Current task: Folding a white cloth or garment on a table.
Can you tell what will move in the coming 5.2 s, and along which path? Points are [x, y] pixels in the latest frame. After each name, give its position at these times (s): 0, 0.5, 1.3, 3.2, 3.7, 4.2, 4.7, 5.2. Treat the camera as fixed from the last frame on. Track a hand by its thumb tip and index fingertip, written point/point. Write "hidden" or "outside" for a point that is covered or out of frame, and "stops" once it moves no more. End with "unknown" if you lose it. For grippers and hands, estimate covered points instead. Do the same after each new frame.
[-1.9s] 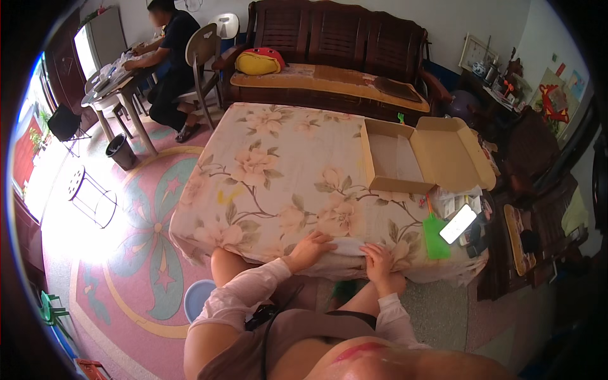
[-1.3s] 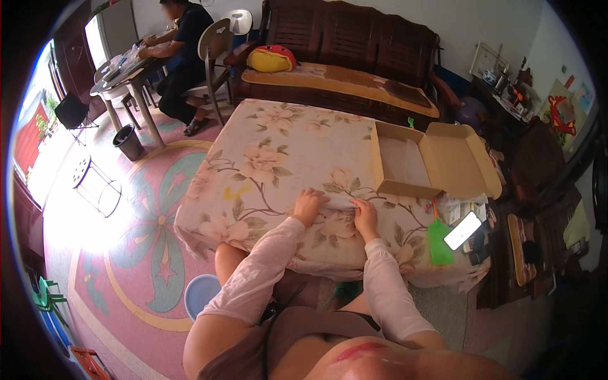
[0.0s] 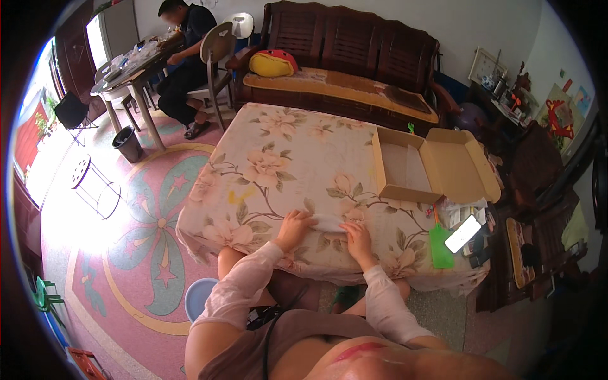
folded white cloth: [328, 223] [321, 230] [316, 219] [301, 207] [299, 238] [292, 214] [288, 226] [285, 214]
left hand: [306, 228]/[314, 223] [299, 238]/[309, 232] [293, 221]/[302, 216] [284, 209]/[291, 206] [276, 241]/[284, 236] [273, 218]/[282, 212] [266, 226]/[275, 221] [263, 218]/[272, 212]
right hand: [349, 233]/[343, 226] [342, 242]/[336, 235] [336, 228]/[329, 221] [322, 218]/[315, 210] [323, 247]/[315, 239] [315, 224]/[307, 217] [311, 233]/[304, 226] [306, 224]/[297, 217]

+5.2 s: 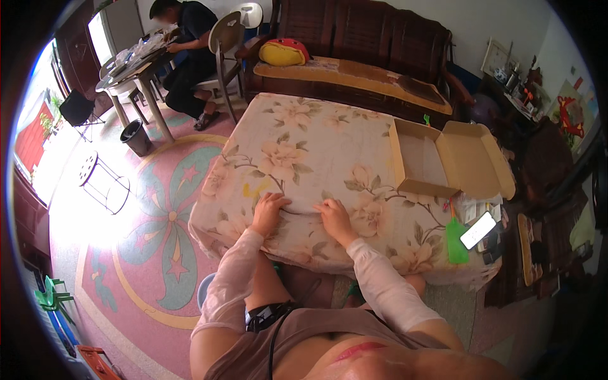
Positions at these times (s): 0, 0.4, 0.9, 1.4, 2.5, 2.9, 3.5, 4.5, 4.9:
folded white cloth: [301, 206] [301, 199] [301, 230] [304, 195] [309, 177] [309, 172] [303, 227] [289, 174] [280, 211]
left hand: [279, 211]/[289, 204] [279, 202]/[288, 197] [276, 234]/[286, 229] [282, 195]/[290, 190] [288, 181]/[297, 176] [290, 175]/[297, 169] [275, 233]/[287, 227] [269, 174]/[277, 170] [258, 212]/[267, 208]
right hand: [323, 217]/[314, 209] [323, 208]/[315, 201] [323, 242]/[314, 234] [323, 203]/[316, 197] [328, 186]/[321, 179] [329, 179]/[322, 173] [327, 237]/[319, 230] [307, 183]/[301, 177] [301, 224]/[293, 216]

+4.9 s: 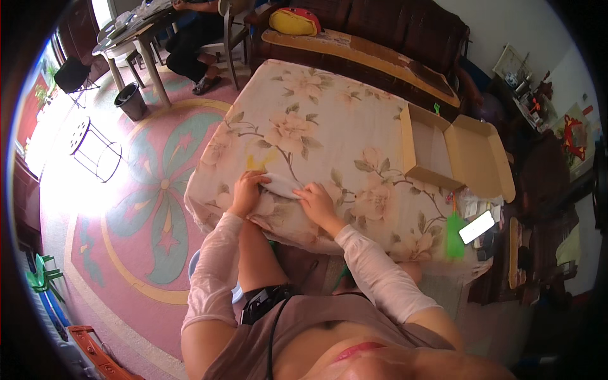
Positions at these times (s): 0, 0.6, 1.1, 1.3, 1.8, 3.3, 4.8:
folded white cloth: [281, 186] [299, 185] [316, 152] [321, 177] [336, 215] [353, 219] [348, 220]
left hand: [258, 186]/[268, 182] [271, 191]/[283, 183] [297, 156]/[304, 150] [299, 180]/[307, 173] [315, 220]/[322, 213] [326, 227]/[339, 217] [321, 224]/[335, 217]
right hand: [302, 201]/[295, 192] [321, 196]/[312, 188] [336, 162]/[330, 154] [341, 190]/[334, 181] [360, 225]/[354, 218] [372, 229]/[366, 220] [367, 231]/[361, 223]

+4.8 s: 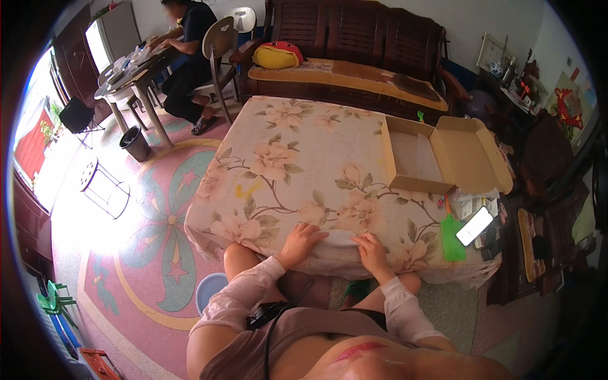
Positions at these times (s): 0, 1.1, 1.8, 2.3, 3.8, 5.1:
folded white cloth: [339, 237] [338, 239] [336, 249] [340, 215] [337, 247] [339, 227]
left hand: [313, 243]/[325, 235] [311, 242]/[324, 234] [309, 253]/[321, 244] [317, 219]/[329, 211] [311, 249]/[324, 242] [313, 230]/[324, 224]
right hand: [361, 246]/[353, 238] [360, 248]/[355, 241] [359, 259]/[352, 251] [361, 223]/[356, 215] [362, 257]/[355, 249] [361, 234]/[356, 228]

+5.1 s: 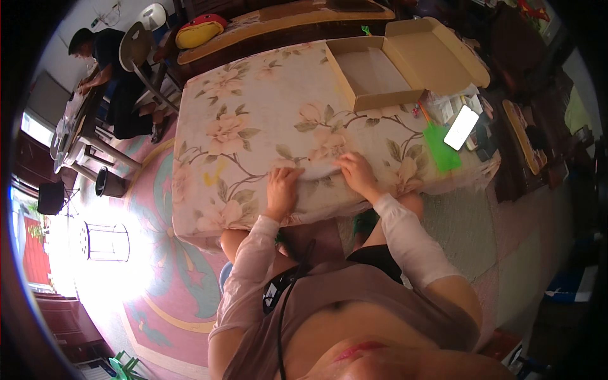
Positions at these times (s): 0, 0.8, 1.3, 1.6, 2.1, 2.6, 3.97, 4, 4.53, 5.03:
folded white cloth: [317, 170] [325, 192] [319, 160] [326, 193] [321, 155] [326, 190] stops
left hand: [294, 184]/[301, 173] [300, 203]/[308, 192] [297, 171]/[304, 161] [302, 204]/[311, 194] [301, 167]/[307, 157] [302, 202]/[311, 191] stops
right hand: [342, 169]/[335, 165] [352, 192]/[341, 188] [345, 161]/[335, 156] [356, 195]/[344, 190] [346, 155]/[336, 149] [354, 193]/[344, 188] [352, 187]/[342, 181] stops

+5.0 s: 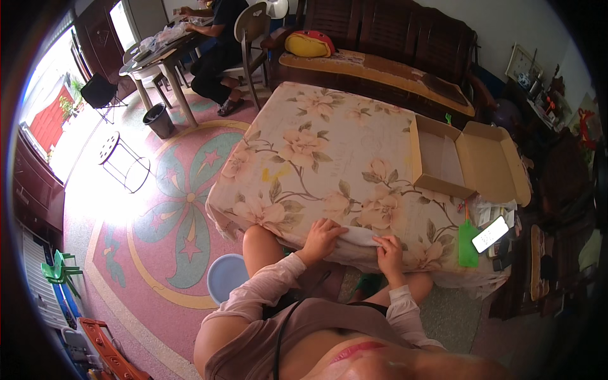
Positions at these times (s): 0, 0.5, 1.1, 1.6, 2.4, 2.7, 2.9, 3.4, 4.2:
folded white cloth: [358, 237] [359, 237] [358, 237] [358, 237] [358, 236] [360, 236] [361, 235] [367, 196] [361, 230]
right hand: [381, 249]/[375, 239] [379, 250]/[375, 241] [380, 249]/[375, 239] [380, 250]/[375, 241] [380, 250]/[375, 241] [380, 250]/[375, 241] [382, 247]/[376, 238] [387, 207]/[382, 197] [379, 240]/[373, 232]

